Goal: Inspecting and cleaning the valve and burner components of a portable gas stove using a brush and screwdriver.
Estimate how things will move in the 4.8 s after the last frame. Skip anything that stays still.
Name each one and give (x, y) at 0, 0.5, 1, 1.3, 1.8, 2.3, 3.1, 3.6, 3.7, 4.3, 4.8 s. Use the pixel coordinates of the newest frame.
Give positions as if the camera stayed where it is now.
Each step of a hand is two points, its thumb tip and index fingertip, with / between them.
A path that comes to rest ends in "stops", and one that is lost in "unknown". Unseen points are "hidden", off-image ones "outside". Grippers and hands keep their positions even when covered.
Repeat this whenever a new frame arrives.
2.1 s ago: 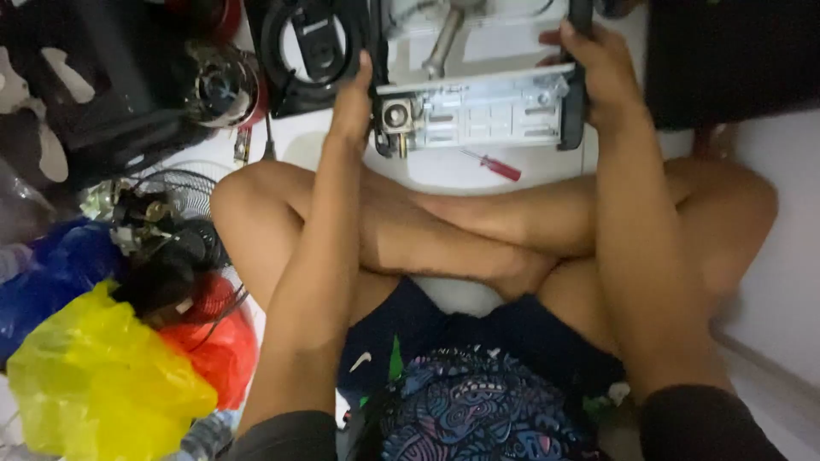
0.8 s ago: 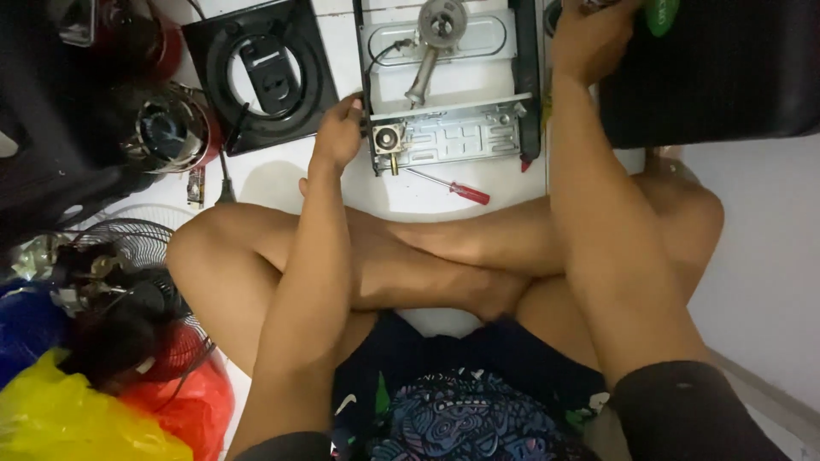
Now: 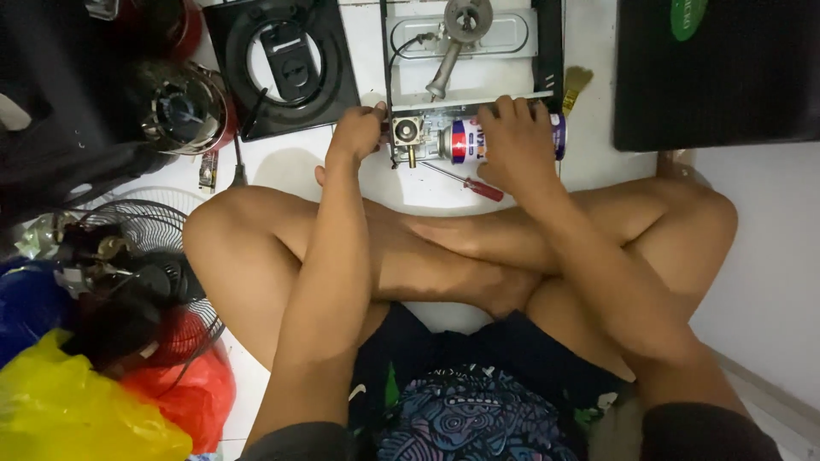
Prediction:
blue butane gas canister: (502, 138) (489, 130) (486, 131) stops
left hand: (382, 106)/(378, 117) (388, 106)/(385, 120) (386, 104)/(383, 118) (381, 107)/(393, 126) (379, 118)/(385, 132) (380, 120)/(382, 130) (376, 123)/(382, 132) (376, 127)/(382, 133) (378, 124)/(383, 135) (375, 123)/(375, 137) (365, 121)/(358, 134)
right hand: (489, 161)/(486, 118) (475, 153)/(471, 114) (462, 162)/(468, 113) (547, 89)/(581, 70) (528, 94)/(550, 92) (543, 84)/(558, 90) (562, 83)/(562, 91) (561, 84)/(558, 96) (555, 85)/(556, 97) (565, 84)/(567, 94) (559, 101)/(564, 109)

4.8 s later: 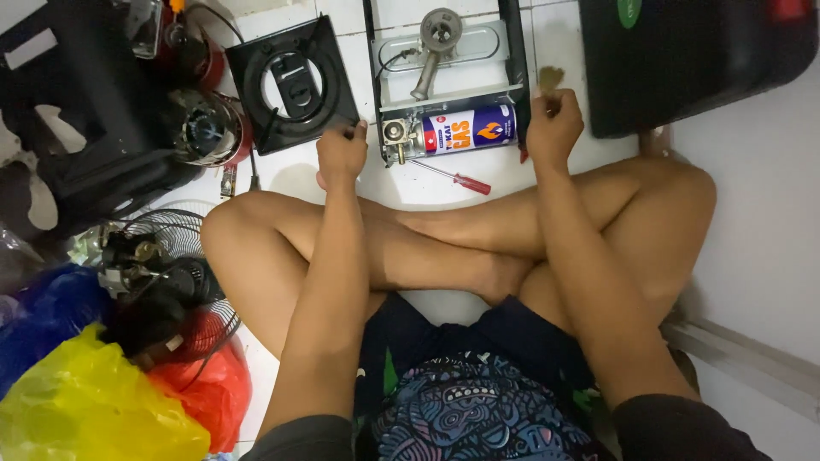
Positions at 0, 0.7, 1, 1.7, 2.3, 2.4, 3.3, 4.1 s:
left hand: (362, 125)/(357, 139) (367, 132)/(370, 136) (368, 132)/(372, 136) (369, 133)/(375, 135) (364, 134)/(369, 134) (367, 136)/(370, 137) (384, 150)/(383, 148) (318, 102)/(305, 84)
right hand: (537, 93)/(542, 101) (538, 101)/(538, 109) (540, 99)/(536, 111) (543, 103)/(535, 110) (545, 101)/(538, 114) (544, 100)/(538, 112) (546, 101)/(541, 111) (542, 98)/(540, 122)

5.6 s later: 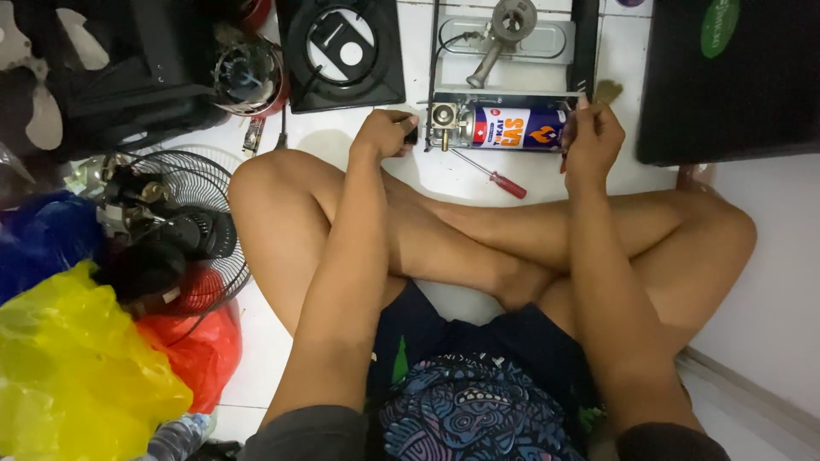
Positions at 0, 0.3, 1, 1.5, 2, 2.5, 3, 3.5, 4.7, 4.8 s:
left hand: (414, 120)/(409, 121) (411, 109)/(412, 122) (416, 124)/(416, 115) (418, 118)/(418, 108) (411, 122)/(417, 123) (417, 116)/(409, 125) (416, 118)/(410, 124) (423, 117)/(414, 124) (410, 117)/(403, 117) (400, 88)/(391, 76)
right hand: (586, 97)/(576, 121) (585, 98)/(572, 123) (586, 101)/(573, 122) (585, 100)/(571, 122) (587, 100)/(572, 121) (617, 100)/(607, 109) (586, 105)/(594, 110) (579, 108)/(588, 115) (577, 104)/(587, 110) (584, 108)/(595, 107)

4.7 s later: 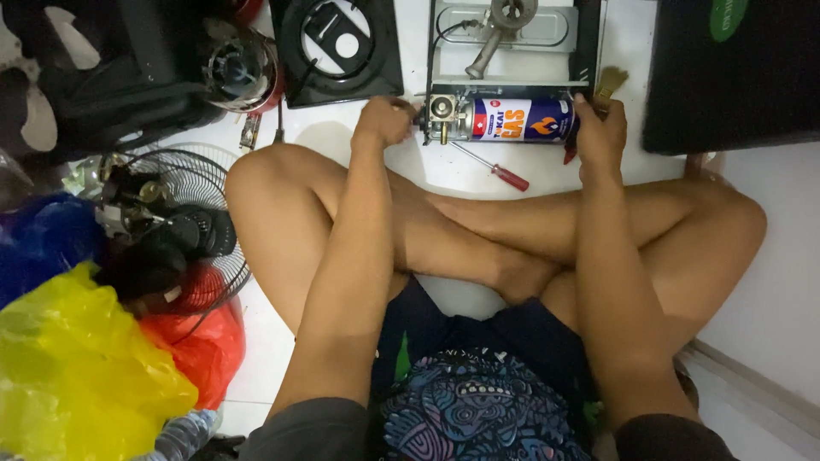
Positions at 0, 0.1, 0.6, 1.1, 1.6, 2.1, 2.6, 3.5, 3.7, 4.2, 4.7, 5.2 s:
black control knob: (419, 118) (423, 119) (423, 119) (423, 119) (423, 119) (419, 128) (416, 136) stops
small lighter: (250, 131) (250, 131) (250, 131) (250, 131) (240, 148) (501, 148) (611, 120) (616, 119) (617, 119) (616, 118) (606, 114) (540, 100)
left hand: (410, 109)/(403, 110) (398, 79)/(390, 67) (375, 230)/(348, 202) (275, 157)/(251, 133) (223, 157)/(222, 146) (432, 134)/(451, 111) (404, 139)/(410, 133) (413, 133)/(409, 128) (412, 129)/(408, 127) (404, 134)/(402, 130) (406, 131)/(401, 146) (408, 133)/(404, 149)
right hand: (580, 94)/(590, 100) (587, 98)/(598, 97) (729, 94)/(730, 87) (682, 111)/(677, 107) (641, 114)/(640, 107) (501, 172)/(495, 158) (598, 101)/(592, 124) (598, 105)/(597, 118) (595, 107)/(597, 118) (596, 105)/(596, 117) (626, 93)/(616, 100) (537, 79)/(535, 99)

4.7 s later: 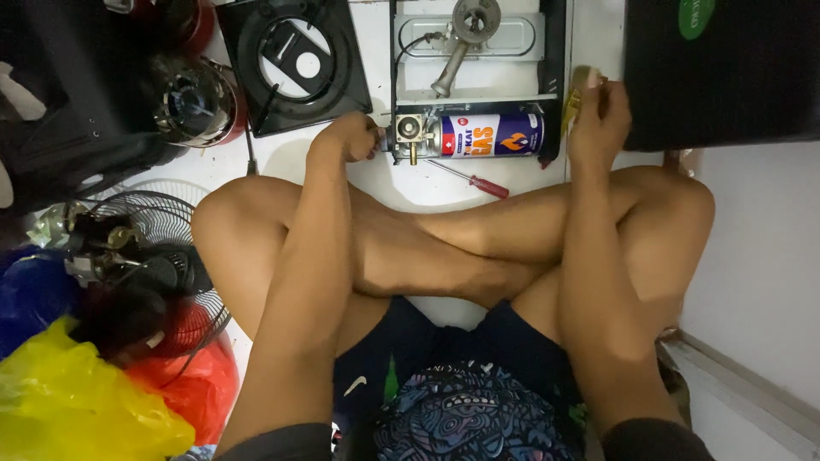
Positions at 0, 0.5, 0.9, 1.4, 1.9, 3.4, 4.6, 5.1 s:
small lighter: (575, 100) (507, 92) (520, 81) (531, 76) (522, 71) (579, 124) stops
left hand: (379, 133)/(376, 148) (381, 134)/(379, 151) (383, 136)/(379, 157) (380, 149)/(383, 141) (379, 152)/(382, 137) (378, 154)/(375, 160) (375, 138)/(374, 147) (372, 142)/(376, 160)
right hand: (593, 78)/(585, 85) (502, 71)/(503, 91) (526, 45)/(511, 71) (506, 73)/(525, 62) (497, 67)/(508, 78) (560, 121)/(568, 125) (566, 122)/(569, 123) (568, 124)/(568, 123)

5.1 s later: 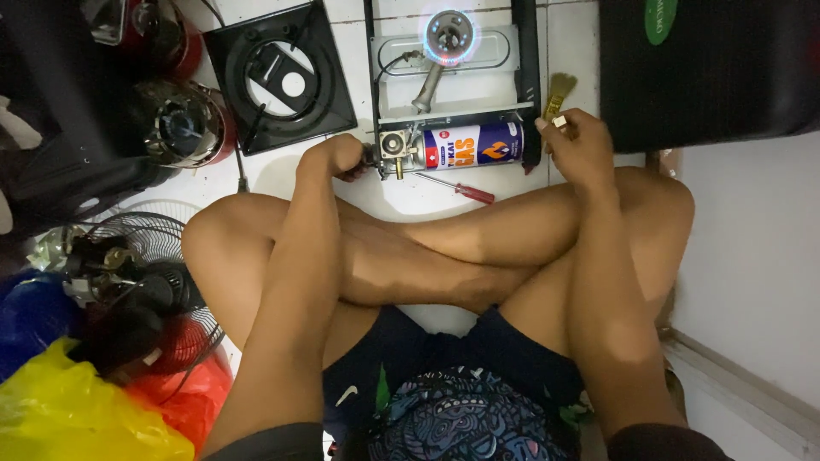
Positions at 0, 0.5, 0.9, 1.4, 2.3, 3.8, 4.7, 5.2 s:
left hand: (362, 152)/(368, 169) (367, 161)/(367, 173) (367, 152)/(366, 166) (361, 161)/(364, 154) (366, 162)/(363, 152) (363, 143)/(363, 141) (360, 156)/(358, 149) (361, 156)/(359, 147)

